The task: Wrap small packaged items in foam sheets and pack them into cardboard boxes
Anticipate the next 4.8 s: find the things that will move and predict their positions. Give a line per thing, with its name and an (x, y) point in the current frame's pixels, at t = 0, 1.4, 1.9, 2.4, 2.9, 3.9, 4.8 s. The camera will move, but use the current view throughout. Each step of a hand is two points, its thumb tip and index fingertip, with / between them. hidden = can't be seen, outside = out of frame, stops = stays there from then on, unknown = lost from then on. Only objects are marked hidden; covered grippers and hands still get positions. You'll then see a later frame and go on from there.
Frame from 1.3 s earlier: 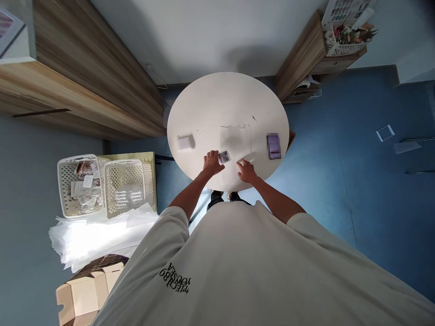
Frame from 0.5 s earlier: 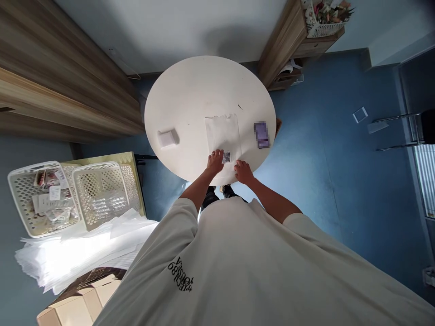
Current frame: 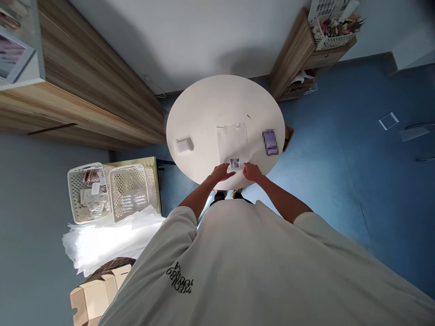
left hand: (235, 173)/(231, 164) (234, 171)/(238, 161) (233, 172)/(235, 164) (232, 176)/(233, 169) (226, 162)/(229, 158) (231, 169)/(236, 158) (225, 168)/(229, 152)
right hand: (245, 170)/(244, 171) (243, 171)/(237, 165) (241, 169)/(236, 166) (239, 171)/(235, 170) (236, 160)/(232, 157) (243, 163)/(248, 160) (236, 163)/(233, 160)

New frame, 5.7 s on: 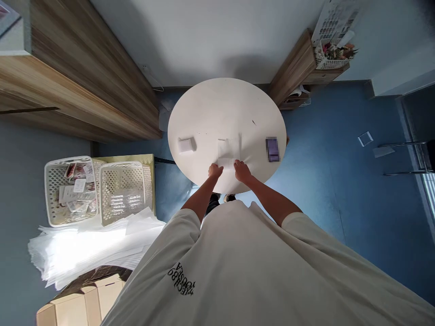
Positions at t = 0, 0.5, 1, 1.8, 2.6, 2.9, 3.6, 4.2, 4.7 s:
left hand: (222, 168)/(219, 165) (229, 168)/(226, 162) (235, 165)/(233, 162) (228, 171)/(234, 163) (228, 179)/(233, 169) (228, 181)/(233, 169) (225, 172)/(226, 160) (224, 177)/(229, 164) (201, 181)/(205, 165)
right hand: (238, 172)/(232, 166) (237, 175)/(232, 165) (240, 178)/(234, 165) (241, 174)/(234, 166) (240, 179)/(232, 173) (239, 178)/(232, 173) (236, 161)/(233, 156) (234, 163)/(235, 159) (222, 158)/(223, 155)

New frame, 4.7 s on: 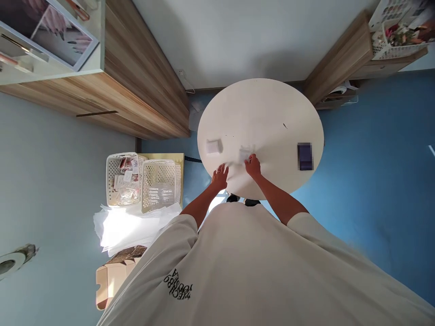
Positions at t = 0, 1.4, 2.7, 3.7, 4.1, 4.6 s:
white foam wrapping sheet: (246, 154) (228, 144) stops
brown folding cardboard box: hidden hidden (142, 289) (138, 285) (135, 291) (95, 324)
left hand: (224, 183)/(229, 167) (223, 181)/(228, 168) (232, 227)/(230, 213) (159, 269)/(158, 263) (149, 280)/(154, 269) (128, 291)/(130, 277)
right hand: (247, 161)/(248, 158) (232, 157)/(232, 151) (246, 212)/(242, 206) (184, 259)/(180, 253) (179, 263)/(175, 258) (168, 267)/(158, 256)

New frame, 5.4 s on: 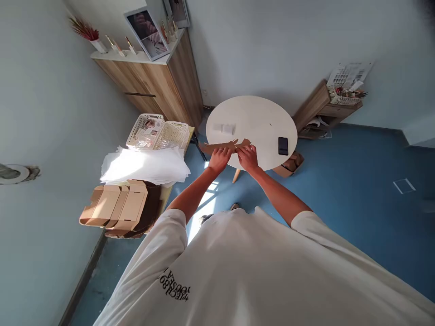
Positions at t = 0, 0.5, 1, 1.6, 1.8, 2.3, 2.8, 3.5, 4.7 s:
brown folding cardboard box: (226, 147) (250, 148) (248, 136) stops
left hand: (226, 155)/(229, 155) (236, 161)/(241, 160) (236, 155)/(240, 154) (235, 157)/(239, 156) (237, 156)/(240, 155) (242, 152)/(243, 152) (242, 152)/(243, 152) (242, 152)/(244, 150) (235, 148)/(238, 144)
right hand: (239, 153)/(234, 151) (258, 164)/(254, 160) (251, 157)/(250, 156) (249, 161)/(248, 158) (250, 157)/(249, 157) (254, 147)/(251, 146) (252, 138)/(252, 135) (247, 148)/(250, 140) (245, 156)/(250, 142)

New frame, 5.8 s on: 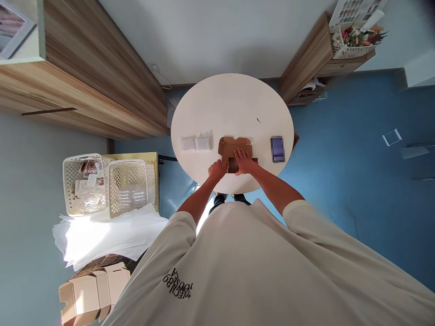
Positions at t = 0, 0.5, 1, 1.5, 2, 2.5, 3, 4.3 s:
left hand: (225, 165)/(222, 166) (222, 168)/(221, 169) (223, 168)/(222, 169) (228, 172)/(231, 156) (229, 175)/(229, 156) (228, 176)/(228, 156) (230, 176)/(229, 156) (221, 163)/(224, 150)

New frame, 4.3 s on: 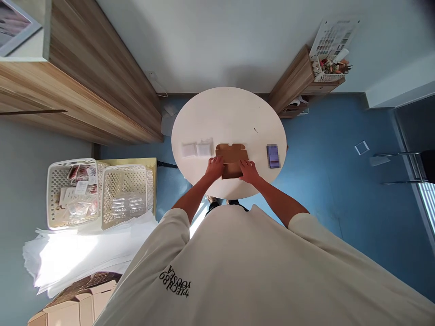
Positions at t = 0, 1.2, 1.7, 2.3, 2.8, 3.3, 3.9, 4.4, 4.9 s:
white foam wrapping sheet: (205, 149) (207, 146) (208, 149) (233, 167) (235, 170) (233, 170) (233, 170) hidden hidden
white foam-wrapped packet: (189, 149) (189, 149) (189, 149) (189, 149) (189, 149) (189, 149) (192, 150) (233, 170) (233, 171)
left hand: (222, 168)/(225, 157) (207, 152)/(207, 147) (209, 154)/(208, 150) (231, 170)/(229, 165) (231, 174)/(232, 173) (188, 155)/(183, 153) (191, 154)/(187, 151) (226, 171)/(229, 166) (229, 182)/(235, 174)

